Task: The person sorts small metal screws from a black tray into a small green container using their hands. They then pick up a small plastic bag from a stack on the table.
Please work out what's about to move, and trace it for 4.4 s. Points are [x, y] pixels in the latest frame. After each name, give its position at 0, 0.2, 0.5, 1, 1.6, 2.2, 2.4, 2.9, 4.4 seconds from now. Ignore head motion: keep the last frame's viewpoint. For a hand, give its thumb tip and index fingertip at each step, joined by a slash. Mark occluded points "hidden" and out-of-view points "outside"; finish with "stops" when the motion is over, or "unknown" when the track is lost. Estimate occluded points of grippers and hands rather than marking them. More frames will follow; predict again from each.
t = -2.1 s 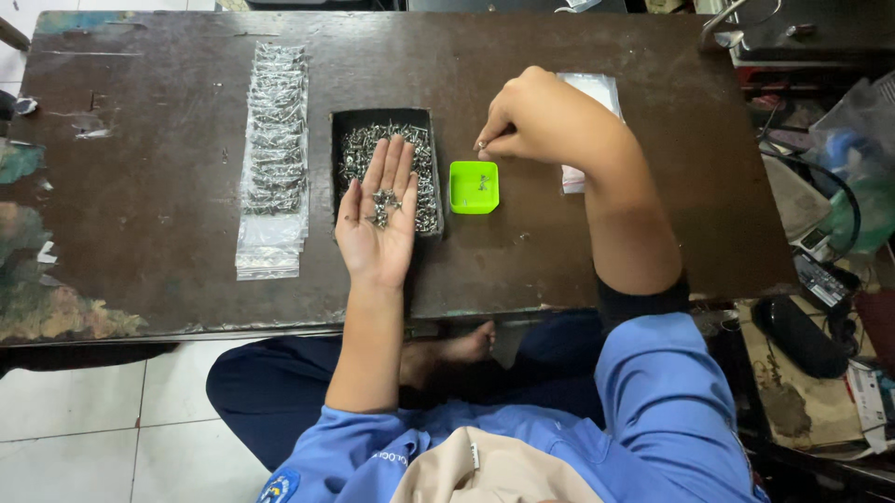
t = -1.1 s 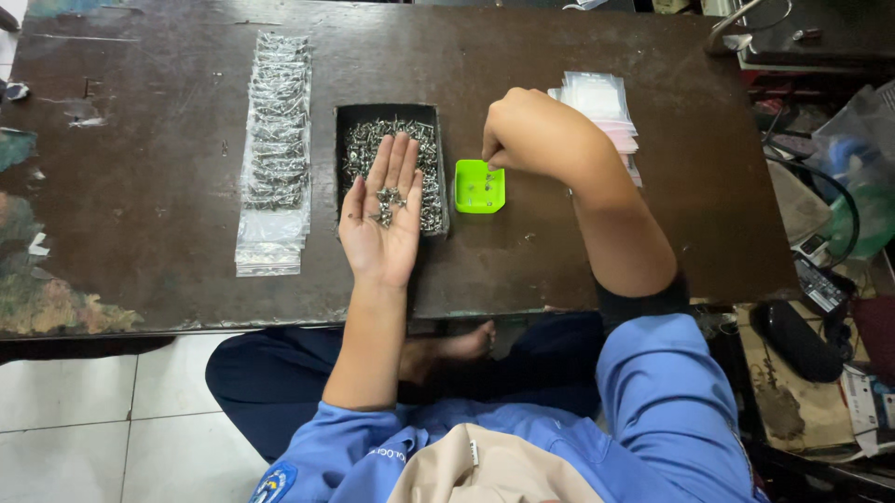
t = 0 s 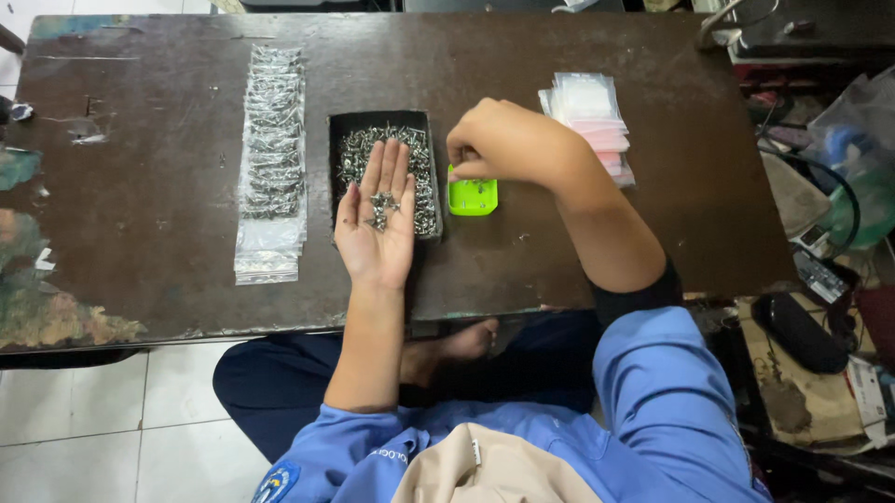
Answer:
left hand: [353, 183]/[380, 146] [356, 182]/[379, 144] [355, 184]/[378, 144] [348, 186]/[365, 151] [349, 182]/[364, 149] [346, 176]/[354, 169] [343, 176]/[352, 165] [354, 186]/[377, 147] [358, 190]/[380, 150]
right hand: [458, 177]/[465, 169] [471, 157]/[459, 167] [475, 162]/[458, 164] [387, 199]/[366, 178] [373, 182]/[367, 182] [372, 182]/[365, 177] [363, 191]/[356, 186] [430, 138]/[423, 130] [495, 149]/[489, 150]

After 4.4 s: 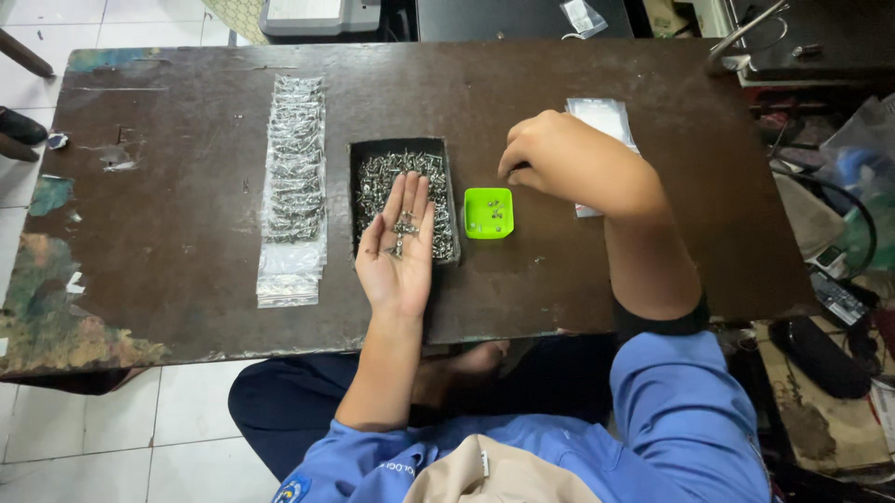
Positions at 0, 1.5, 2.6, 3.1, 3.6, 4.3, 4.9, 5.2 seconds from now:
left hand: [381, 218]/[402, 179] [380, 214]/[408, 177] [379, 216]/[405, 180] [379, 216]/[406, 179] [380, 216]/[406, 179] [378, 217]/[405, 180] [375, 216]/[404, 180] [353, 217]/[391, 183]
right hand: [515, 179]/[509, 179] [489, 184]/[485, 186] [500, 178]/[506, 189] [500, 185]/[496, 193] [501, 182]/[499, 190] [498, 194]/[487, 196] [448, 201]/[422, 185] [410, 238]/[382, 220]

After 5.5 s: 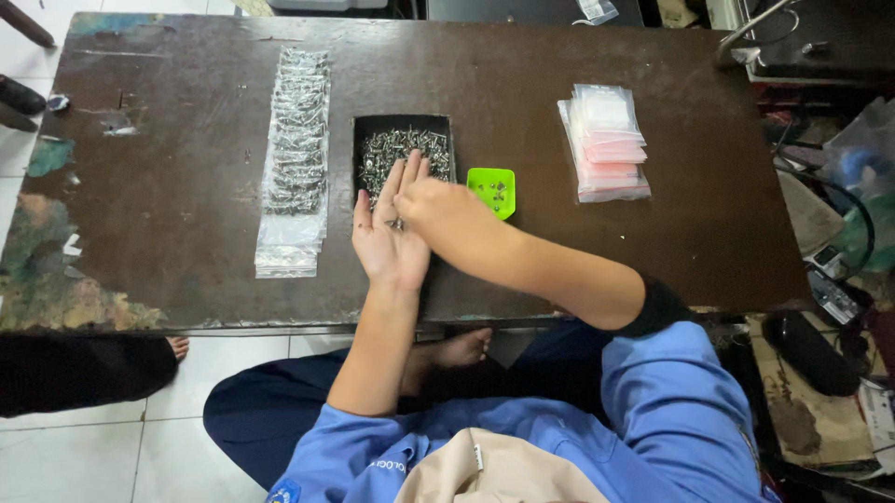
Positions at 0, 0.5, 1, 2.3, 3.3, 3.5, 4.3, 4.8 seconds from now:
right hand: [411, 207]/[407, 215] [422, 200]/[407, 196] [439, 165]/[430, 160] [515, 156]/[502, 166] [524, 159]/[490, 167] [519, 160]/[481, 160] [407, 219]/[384, 197] [418, 206]/[414, 203]

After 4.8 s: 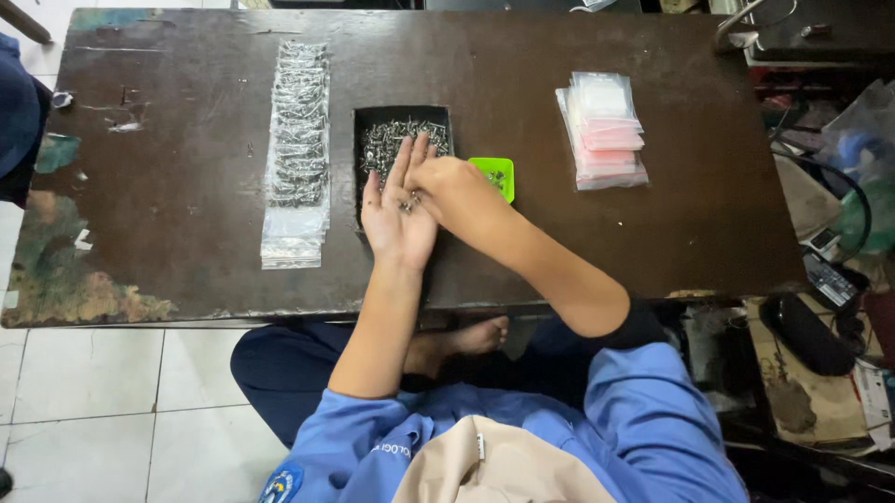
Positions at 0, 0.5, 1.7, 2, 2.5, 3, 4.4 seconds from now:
left hand: [373, 171]/[408, 139] [395, 170]/[416, 137] [387, 170]/[404, 135] stops
right hand: [418, 198]/[415, 195] [484, 150]/[477, 142] [502, 161]/[490, 155] [503, 166]/[492, 161] [502, 166]/[486, 160] [497, 166]/[487, 152] [412, 193]/[402, 188]

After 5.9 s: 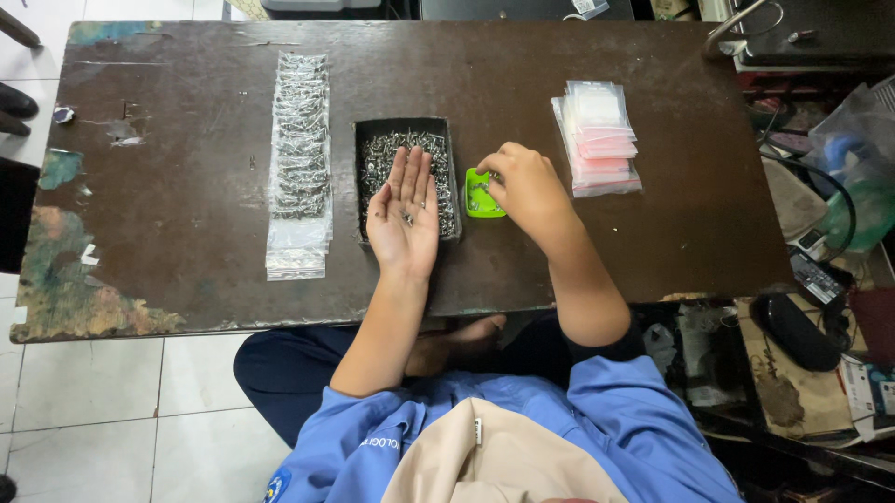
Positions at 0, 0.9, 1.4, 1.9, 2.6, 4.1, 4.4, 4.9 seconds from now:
left hand: [388, 185]/[404, 151] [391, 184]/[406, 150] [374, 189]/[398, 152] [376, 188]/[398, 152] [375, 186]/[397, 151] [381, 185]/[396, 157] [381, 185]/[395, 156] [409, 159]/[418, 145]
right hand: [494, 180]/[482, 176] [455, 178]/[439, 155] [419, 231]/[404, 228] [419, 223]/[410, 219] [417, 218]/[413, 214] [498, 172]/[487, 162] [497, 170]/[489, 158] [493, 173]/[484, 164]

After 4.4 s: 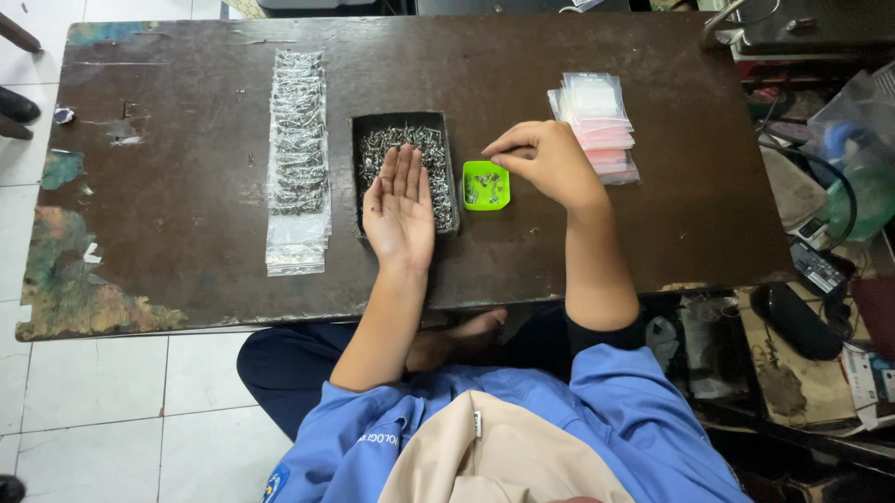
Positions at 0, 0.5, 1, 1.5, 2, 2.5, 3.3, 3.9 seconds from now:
left hand: [379, 179]/[392, 150] [404, 151]/[413, 137] [438, 202]/[422, 179] [444, 201]/[429, 204] [444, 188]/[428, 224] [438, 195]/[421, 202] [446, 187]/[427, 216] [427, 169]/[404, 200]
right hand: [493, 161]/[485, 149] [489, 165]/[481, 156] [487, 171]/[483, 164] [490, 169]/[486, 164] [489, 174]/[488, 173] [486, 172]/[487, 170] [484, 182]/[484, 177] [477, 183]/[482, 174]

